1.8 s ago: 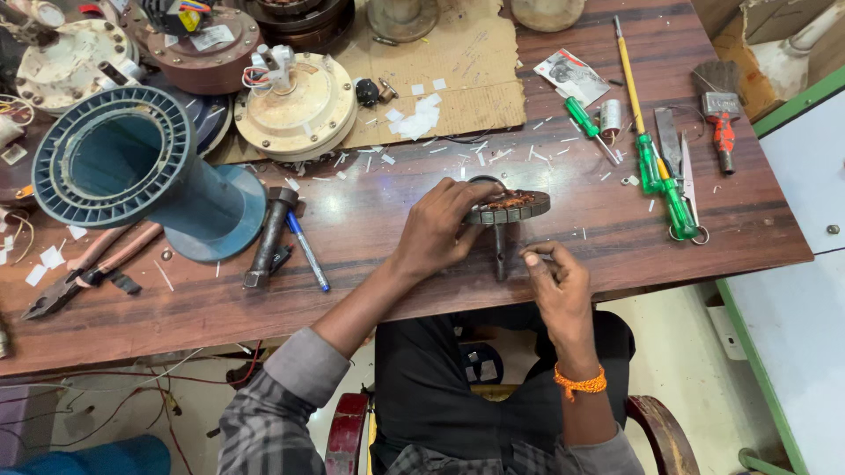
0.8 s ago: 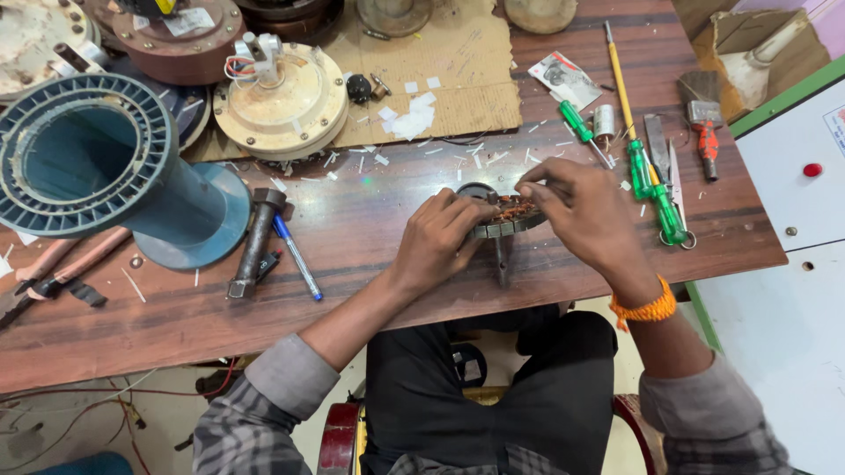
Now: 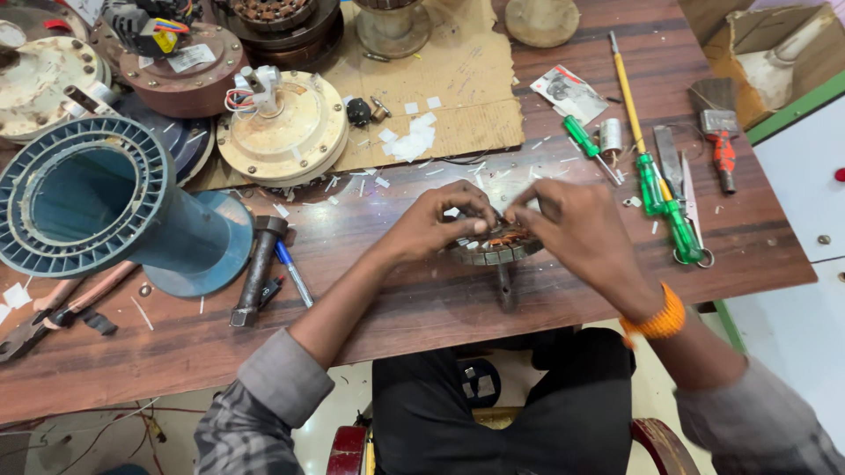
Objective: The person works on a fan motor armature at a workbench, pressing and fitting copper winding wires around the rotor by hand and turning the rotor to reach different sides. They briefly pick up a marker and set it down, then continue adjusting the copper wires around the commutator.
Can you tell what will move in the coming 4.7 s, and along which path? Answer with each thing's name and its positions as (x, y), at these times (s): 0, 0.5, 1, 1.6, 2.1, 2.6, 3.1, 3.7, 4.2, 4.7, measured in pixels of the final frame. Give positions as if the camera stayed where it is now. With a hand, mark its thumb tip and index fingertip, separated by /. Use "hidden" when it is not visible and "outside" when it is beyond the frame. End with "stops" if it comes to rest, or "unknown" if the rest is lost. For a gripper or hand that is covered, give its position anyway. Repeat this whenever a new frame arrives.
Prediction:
left hand: (489, 229)/(495, 222) (486, 263)/(498, 233) (460, 288)/(484, 250) (473, 286)/(490, 253) (470, 279)/(487, 248) (490, 238)/(481, 208) (475, 251)/(484, 244) (486, 289)/(476, 248) (482, 280)/(481, 245) (494, 290)/(482, 250)
right hand: (515, 215)/(520, 206) (487, 294)/(492, 290) (554, 309)/(560, 309) (520, 253)/(524, 244) (512, 225)/(513, 218) (496, 211)/(501, 200) (497, 280)/(504, 271) (504, 296)/(503, 286) (538, 274)/(544, 261) (511, 228)/(517, 221)

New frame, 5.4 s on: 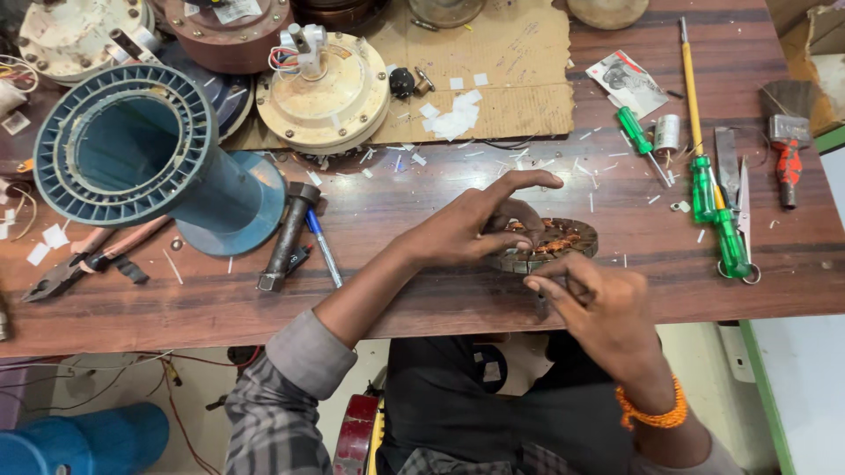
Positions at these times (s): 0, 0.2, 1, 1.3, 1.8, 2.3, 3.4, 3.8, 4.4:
left hand: (522, 250)/(546, 184) (520, 242)/(554, 181) (523, 271)/(528, 242) (527, 270)/(530, 243) (537, 224)/(499, 148) (513, 248)/(533, 174) (508, 268)/(524, 235) (524, 219)/(502, 160) (521, 242)/(544, 168)
right hand: (534, 282)/(546, 275) (525, 285)/(536, 278) (575, 271)/(584, 263) (561, 224)/(566, 217) (543, 205)/(553, 194) (538, 280)/(548, 273) (551, 253)/(561, 245) (541, 216)/(550, 206) (516, 284)/(530, 275)

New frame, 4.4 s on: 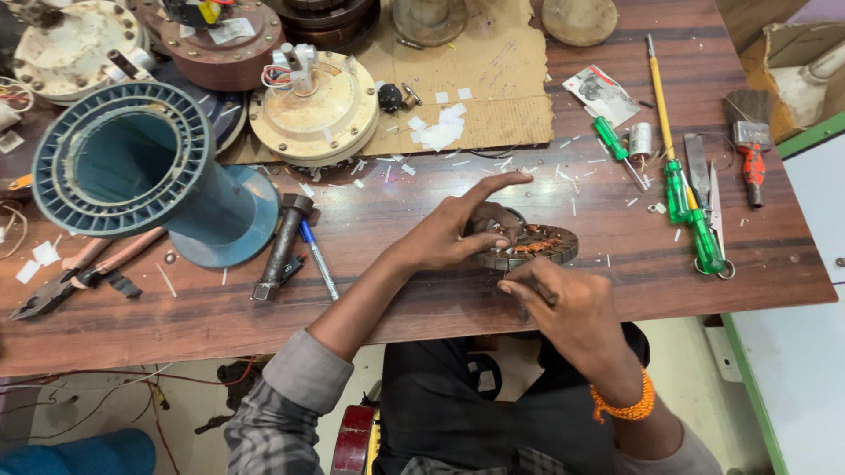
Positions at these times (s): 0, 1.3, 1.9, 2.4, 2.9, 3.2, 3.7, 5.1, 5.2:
left hand: (509, 247)/(528, 175) (505, 255)/(508, 205) (500, 250)/(511, 169) (507, 282)/(526, 234) (509, 277)/(515, 243) (514, 274)/(515, 240) (518, 272)/(509, 242) (506, 246)/(517, 232) (506, 274)/(522, 239)
right hand: (505, 287)/(519, 278) (524, 221)/(533, 213) (514, 285)/(526, 279) (536, 296)/(534, 289) (549, 248)/(551, 237) (544, 253)/(552, 245) (543, 222)/(546, 217) (505, 291)/(512, 286) (526, 292)/(525, 284)

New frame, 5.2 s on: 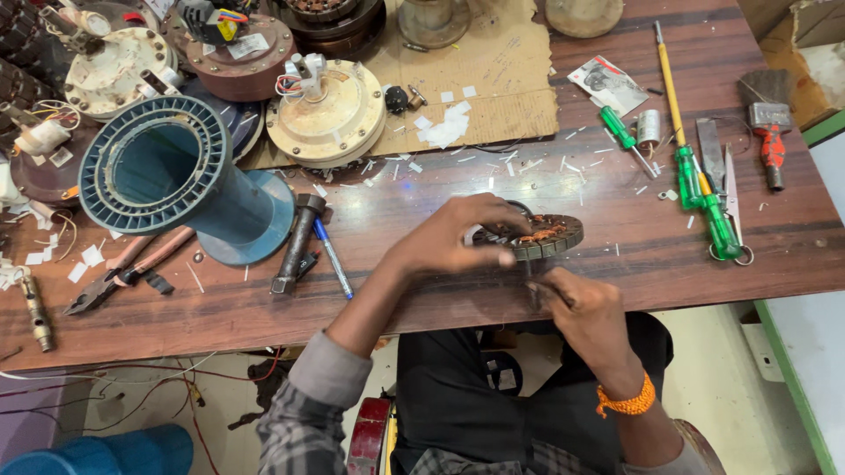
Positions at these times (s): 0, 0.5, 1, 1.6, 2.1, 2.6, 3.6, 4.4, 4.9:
left hand: (514, 266)/(529, 231) (521, 267)/(513, 232) (529, 272)/(514, 233) (528, 221)/(501, 157) (512, 234)/(525, 166) (515, 269)/(531, 233) (529, 231)/(505, 175) (524, 248)/(541, 208) (516, 269)/(530, 233)
right hand: (538, 285)/(537, 277) (563, 260)/(564, 249) (555, 249)/(565, 241) (529, 206)/(551, 197) (515, 277)/(529, 268) (568, 295)/(568, 286) (537, 202)/(547, 195) (529, 297)/(533, 290) (588, 280)/(591, 272)

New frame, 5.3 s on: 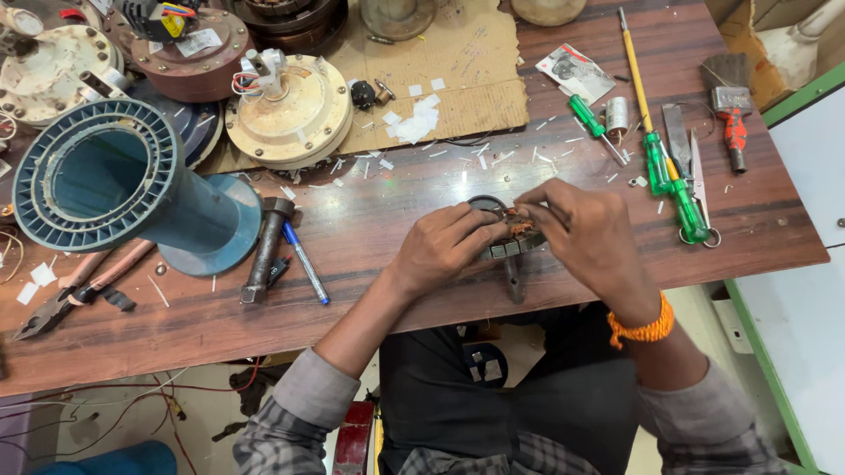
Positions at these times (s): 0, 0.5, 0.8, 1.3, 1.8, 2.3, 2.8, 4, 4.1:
copper-wound fan motor armature: (508, 234) (507, 238) (510, 233) (510, 235) (501, 233) (493, 250) (489, 226) stops
grey and blue marker pen: (306, 263) (306, 263) (306, 263) (306, 263) (306, 263) (306, 263) (306, 263) (333, 254) (349, 247)
left hand: (494, 259)/(502, 225) (512, 221)/(484, 145) (491, 240)/(501, 162) (491, 265)/(513, 219) (475, 254)/(501, 222) (467, 273)/(494, 250) (466, 252)/(482, 220) (310, 261)/(333, 240) (331, 256)/(346, 231)
right hand: (524, 207)/(528, 199) (499, 199)/(515, 190) (494, 269)/(508, 263) (519, 293)/(522, 290) (623, 299)/(623, 296) (634, 358)/(632, 360) (608, 360)/(607, 362) (503, 381)/(504, 378) (492, 385)/(493, 380)

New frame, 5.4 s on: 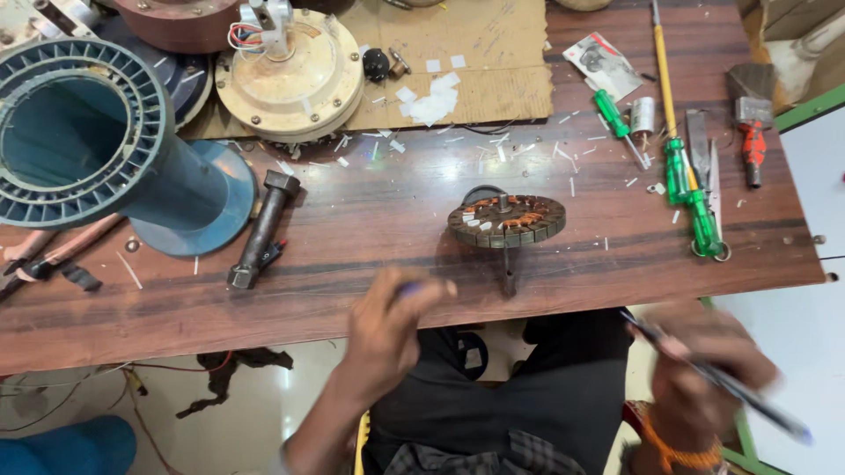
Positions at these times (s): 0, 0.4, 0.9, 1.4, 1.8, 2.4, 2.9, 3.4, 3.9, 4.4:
grey and blue marker pen: (717, 377) (624, 258) (610, 260) (601, 258) (596, 248) (635, 299) (570, 316) (535, 293) (487, 314) (408, 235)
blue marker cap: (408, 289) (474, 226) (470, 227) (468, 223) (466, 220) (418, 272) (449, 305) (460, 324) (445, 342) (368, 266)
left hand: (416, 306)/(439, 288) (516, 257)/(516, 222) (516, 255)/(511, 231) (513, 252)/(508, 223) (514, 246)/(504, 225) (443, 270)/(423, 255) (434, 309)/(457, 298) (443, 315)/(474, 300) (422, 342)/(418, 297) (360, 269)/(341, 222)
right hand: (684, 365)/(667, 340) (546, 245)/(553, 232) (537, 255)/(539, 240) (541, 255)/(541, 243) (531, 248)/(532, 231) (575, 287)/(579, 262) (523, 315)/(533, 295) (506, 306)/(506, 293) (457, 343)/(459, 325) (530, 255)/(543, 242)

